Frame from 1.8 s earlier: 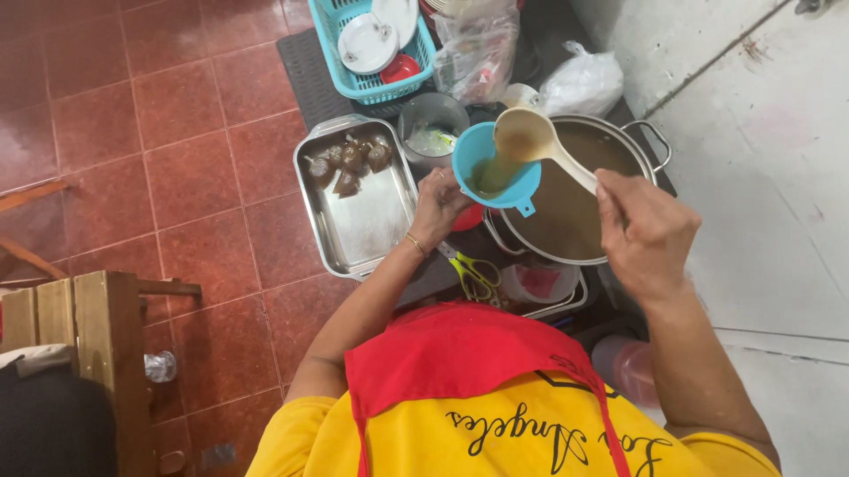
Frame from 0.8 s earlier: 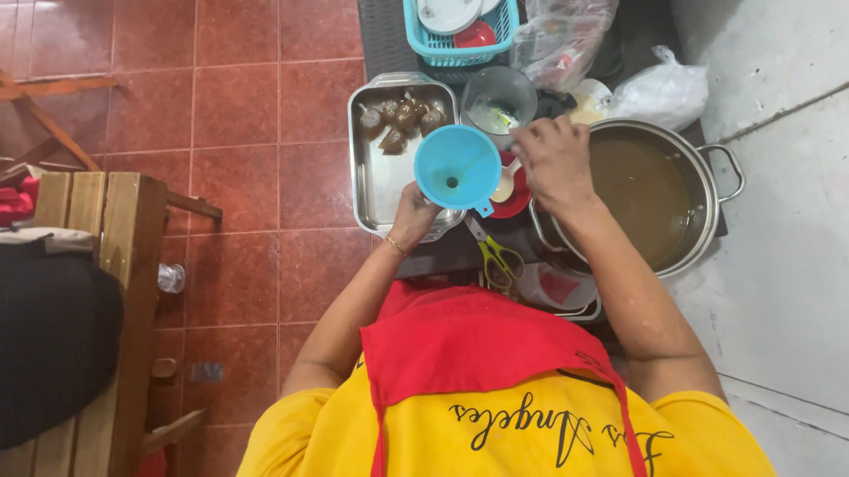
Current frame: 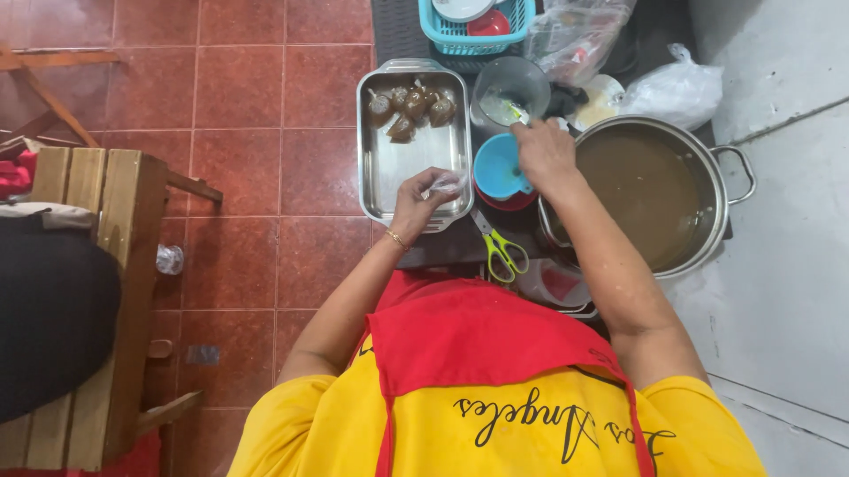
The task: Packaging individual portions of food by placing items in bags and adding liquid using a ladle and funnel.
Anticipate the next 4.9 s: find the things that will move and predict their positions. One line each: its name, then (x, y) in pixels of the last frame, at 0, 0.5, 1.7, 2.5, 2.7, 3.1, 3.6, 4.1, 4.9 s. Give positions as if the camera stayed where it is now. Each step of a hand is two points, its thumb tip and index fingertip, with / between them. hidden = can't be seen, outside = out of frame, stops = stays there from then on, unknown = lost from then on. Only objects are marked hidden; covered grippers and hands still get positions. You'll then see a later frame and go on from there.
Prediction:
small clear bag of brown liquid: (444, 187) (453, 196) (449, 180) (461, 169) (454, 152) (463, 177) (444, 161) (462, 195) (460, 176)
left hand: (462, 195)/(459, 179) (449, 194)/(452, 181) (456, 194)/(452, 194) (462, 185)/(461, 190) (454, 181)/(456, 199) (460, 189)/(465, 207) (446, 166)/(445, 187) (465, 194)/(464, 201) (463, 166)/(459, 160)
right hand: (521, 140)/(516, 135) (456, 179)/(460, 178) (443, 155)/(441, 153) (476, 135)/(471, 129) (538, 78)/(514, 71) (468, 180)/(450, 195) (463, 185)/(461, 171) (486, 203)/(493, 202) (467, 183)/(465, 182)

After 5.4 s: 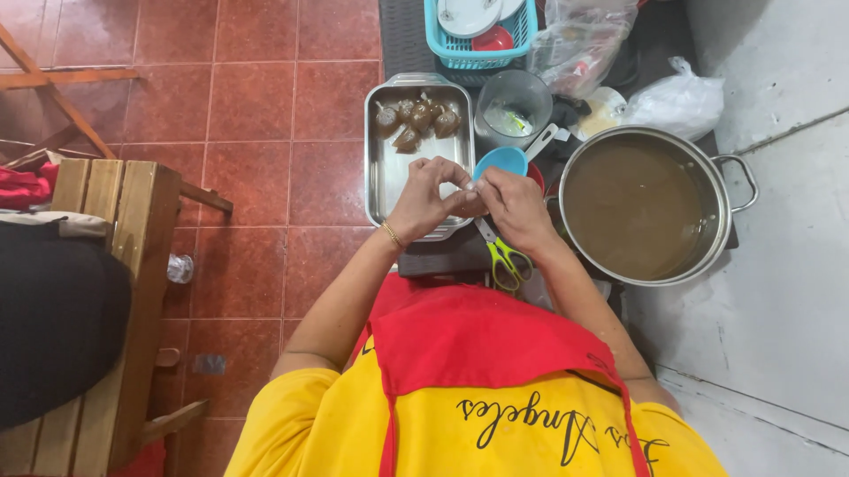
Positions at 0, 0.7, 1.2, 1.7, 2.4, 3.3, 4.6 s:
small clear bag of brown liquid: (467, 203) (468, 202) (464, 210) (467, 222) (469, 207) (482, 200) (423, 200)
left hand: (477, 196)/(472, 188) (474, 190)/(472, 185) (468, 194)/(463, 184) (477, 210)/(475, 197) (480, 193)/(476, 191) (489, 197)/(494, 201) (413, 183)/(408, 180)
right hand: (478, 183)/(487, 197) (478, 187)/(481, 190) (474, 191)/(462, 186) (480, 199)/(481, 196) (488, 173)/(482, 184) (513, 157)/(503, 177) (521, 299)/(526, 276)

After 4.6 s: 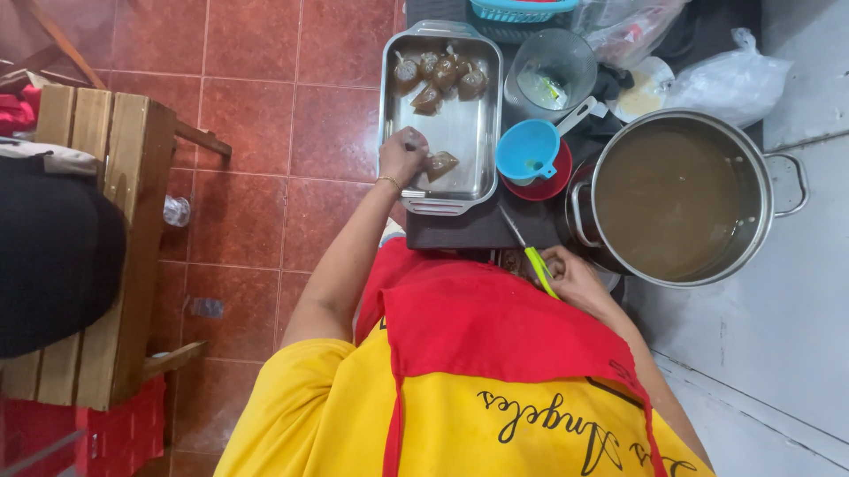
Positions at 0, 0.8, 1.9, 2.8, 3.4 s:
small clear bag of brown liquid: (439, 164) (432, 160) (414, 170) (420, 162) hidden
scissors with yellow-green handles: (533, 256) (444, 199) (437, 208) (469, 196) (516, 233)
left hand: (430, 145)/(424, 141) (413, 157)/(414, 152) (407, 168)/(402, 164) (379, 152)/(388, 152) (428, 144)/(430, 139)
right hand: (535, 283)/(542, 258) (437, 187)/(438, 214) (423, 221)/(441, 217) (457, 215)/(466, 203) (528, 255)/(529, 229)

